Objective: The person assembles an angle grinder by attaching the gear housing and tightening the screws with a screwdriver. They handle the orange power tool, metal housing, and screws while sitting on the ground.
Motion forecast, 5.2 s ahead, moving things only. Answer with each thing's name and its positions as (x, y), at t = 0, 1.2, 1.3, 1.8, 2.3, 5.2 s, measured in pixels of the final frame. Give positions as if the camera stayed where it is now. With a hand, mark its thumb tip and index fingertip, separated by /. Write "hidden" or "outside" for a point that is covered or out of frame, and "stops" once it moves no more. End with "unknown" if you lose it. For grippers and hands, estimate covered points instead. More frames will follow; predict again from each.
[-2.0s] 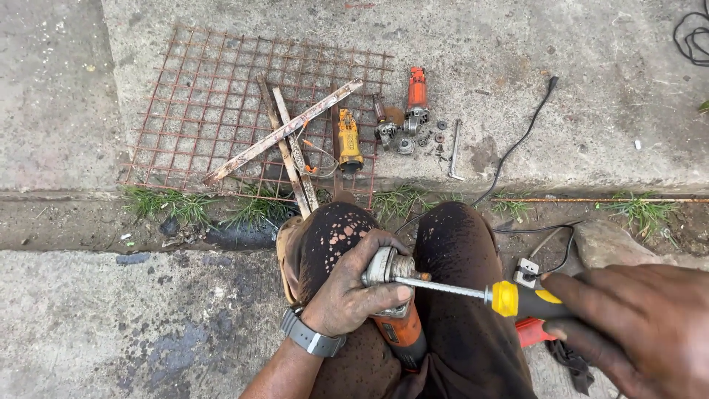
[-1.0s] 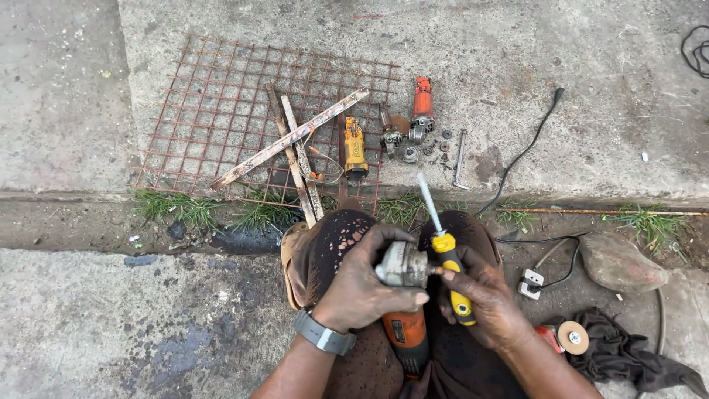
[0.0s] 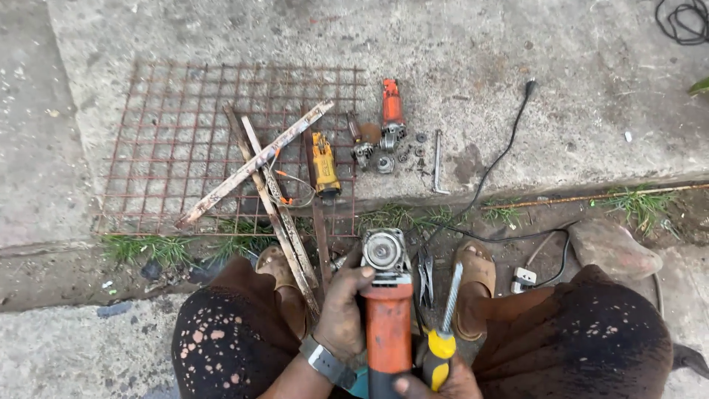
orange and grey angle grinder: (389, 338) (405, 335) (404, 333) (400, 331) (406, 340) (264, 254)
yellow and black screwdriver: (441, 344) (473, 233) (473, 232) (446, 230) (473, 241) (444, 167)
left hand: (368, 275)/(380, 253) (391, 282)/(411, 262) (390, 282)/(410, 262) (389, 276)/(410, 248) (419, 284)/(447, 245) (284, 272)/(301, 270)
right hand: (408, 381)/(417, 351) (440, 269)/(433, 247) (440, 267)/(433, 246) (447, 281)/(412, 232) (467, 310)/(442, 262) (433, 143)/(432, 138)

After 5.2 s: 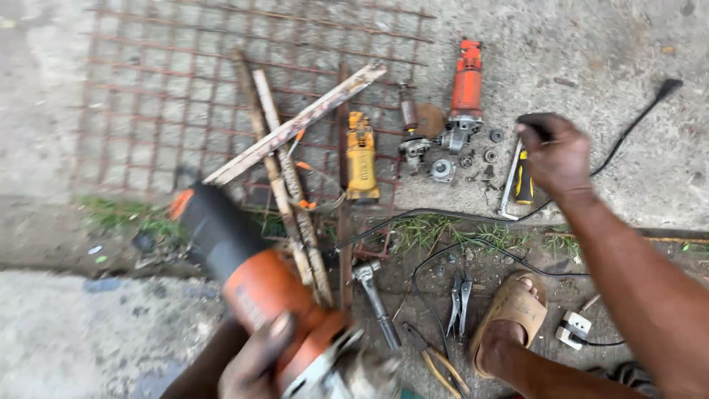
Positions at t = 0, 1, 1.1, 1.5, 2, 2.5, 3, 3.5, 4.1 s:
orange and grey angle grinder: (264, 286) (309, 289) (314, 283) (318, 282) (330, 281) (342, 269) (389, 292) (388, 286) (407, 283)
left hand: (290, 321)/(313, 307) (356, 371)/(352, 314) (362, 367)/(354, 316) (367, 364)/(358, 310) (373, 357)/(361, 301) (367, 359)/(360, 279) outside/(371, 282) outside/(364, 293) outside/(418, 330)
right hand: (519, 132)/(520, 124) outside outside outside outside (440, 389)/(435, 377) outside outside outside

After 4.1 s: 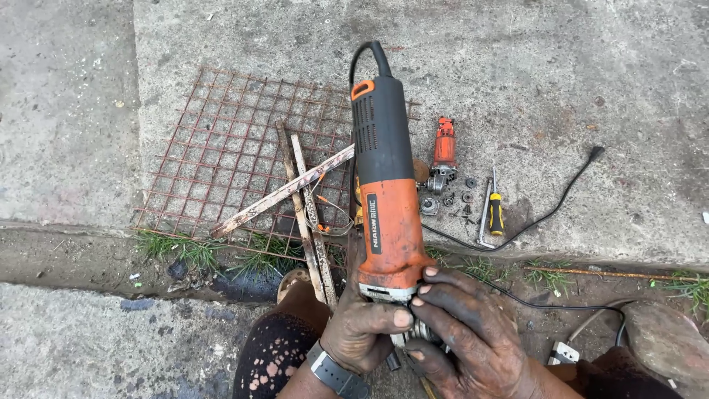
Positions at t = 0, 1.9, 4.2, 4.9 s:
orange and grey angle grinder: (389, 202) (366, 208) (380, 205) (404, 208)
yellow and black screwdriver: (495, 202) (562, 179) hidden (573, 371)
left hand: (402, 323)/(399, 247) (373, 312)/(388, 270) (394, 336)/(382, 233) (401, 339)/(397, 233)
right hand: (410, 347)/(416, 309) (588, 211)/(587, 193) unknown

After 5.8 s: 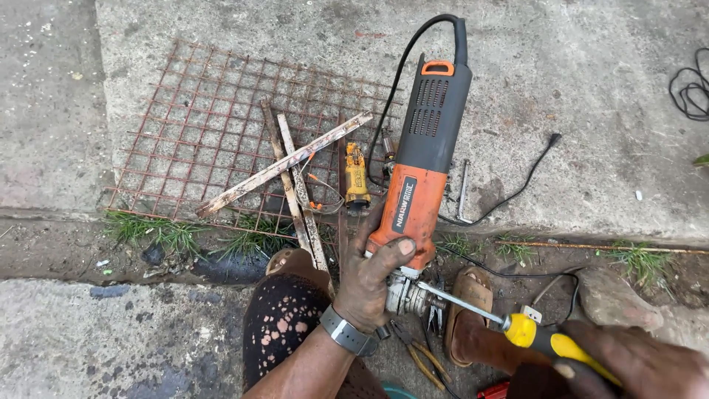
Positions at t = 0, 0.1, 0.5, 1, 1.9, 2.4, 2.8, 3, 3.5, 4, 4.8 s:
orange and grey angle grinder: (419, 183) (414, 177) (412, 175) (402, 173) (401, 178) (403, 175) (420, 206) (463, 254) (485, 287) stops
yellow and black screwdriver: (522, 330) (517, 335) (516, 327) (516, 319) (513, 317) (518, 317) (538, 351) outside outside outside outside
left hand: (406, 248)/(390, 198) (403, 244)/(391, 195) (401, 244)/(386, 192) (394, 242)/(378, 190) (395, 240)/(375, 196) (399, 241)/(378, 192) (409, 264)/(386, 214) (448, 312)/(427, 271) (471, 339)/(452, 293) (474, 335)/(449, 288) (473, 333)/(455, 292)
right hand: (569, 364)/(574, 327) (568, 355)/(552, 366) (553, 364)/(566, 319) (557, 358)/(565, 312) (558, 361)/(563, 326) (573, 370)/(548, 309) (583, 398)/(569, 367) outside outside outside outside

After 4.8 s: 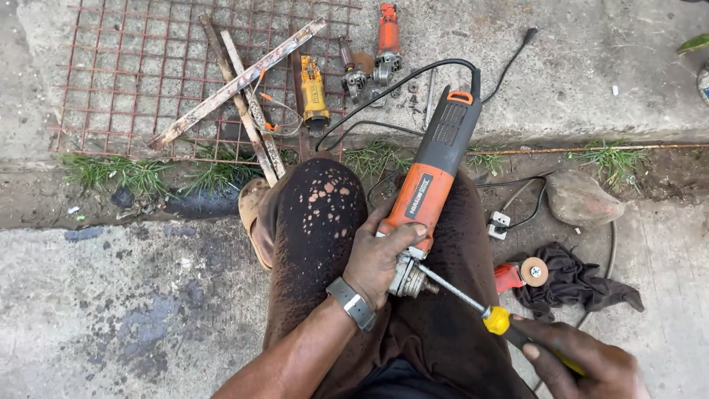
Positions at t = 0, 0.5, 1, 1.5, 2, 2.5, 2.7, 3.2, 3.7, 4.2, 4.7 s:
orange and grey angle grinder: (427, 186) (431, 198) (455, 218) (430, 241) (426, 247) (422, 245) (423, 246) (424, 245) (440, 249) stops
yellow and black screwdriver: (497, 320) (486, 314) (495, 328) (485, 276) (473, 305) (466, 291) (459, 295) (470, 266) (452, 286) (454, 311) (439, 317)
left hand: (417, 233)/(407, 201) (404, 235)/(388, 204) (405, 256)/(413, 235) (396, 264)/(411, 262) (401, 268)/(410, 260) (397, 264)/(411, 258) (401, 265)/(413, 261) (403, 267)/(409, 259) (397, 350)/(371, 301) (447, 291)/(441, 253) (427, 290)/(444, 288)
right hand: (530, 357)/(525, 330) (525, 360)/(519, 327) (544, 345)/(519, 330) (469, 331)/(478, 300) (441, 337)/(450, 301) (451, 327)/(454, 311) (449, 327)/(461, 305) (450, 316)/(458, 307) (456, 327)/(457, 302) (456, 339)/(437, 291) (439, 336)/(427, 298)

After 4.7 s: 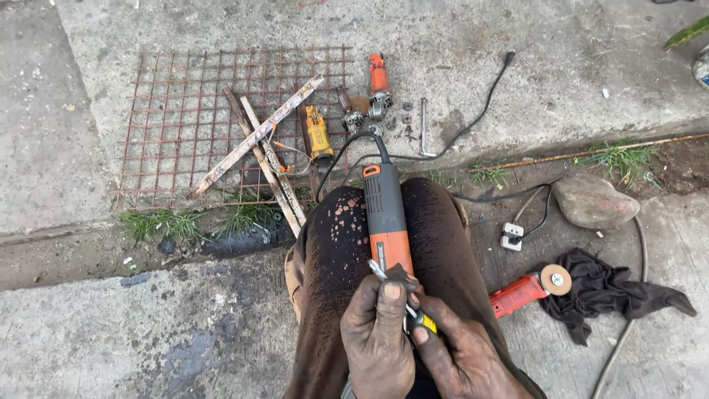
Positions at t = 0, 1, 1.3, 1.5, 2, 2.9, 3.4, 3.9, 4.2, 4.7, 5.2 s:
orange and grey angle grinder: (390, 244) (390, 244) (390, 244) (390, 244) (390, 244) (390, 244) (379, 250) (392, 250) (376, 245) (373, 249) (372, 162)
yellow and black screwdriver: (415, 317) (462, 323) (458, 331) (449, 334) (442, 340) (534, 330) (521, 332) (418, 241) (404, 246) (409, 258) (436, 172)
left hand: (394, 290)/(413, 288) (373, 295)/(375, 283) (403, 328)/(409, 311) (407, 331)/(406, 319) (401, 337)/(403, 327) (350, 321)/(350, 307) (408, 312)/(405, 310) (422, 324)/(404, 312) (425, 325)/(396, 319) (382, 282)/(410, 292) (364, 252)/(357, 224)
right hand: (423, 338)/(411, 304) (462, 327)/(449, 313) (453, 338)/(442, 321) (450, 347)/(441, 320) (436, 350)/(435, 345) (568, 375)/(558, 327) (548, 373)/(540, 338) (436, 277)/(431, 253) (418, 278)/(409, 263) (418, 291)/(408, 282) (450, 205)/(434, 182)

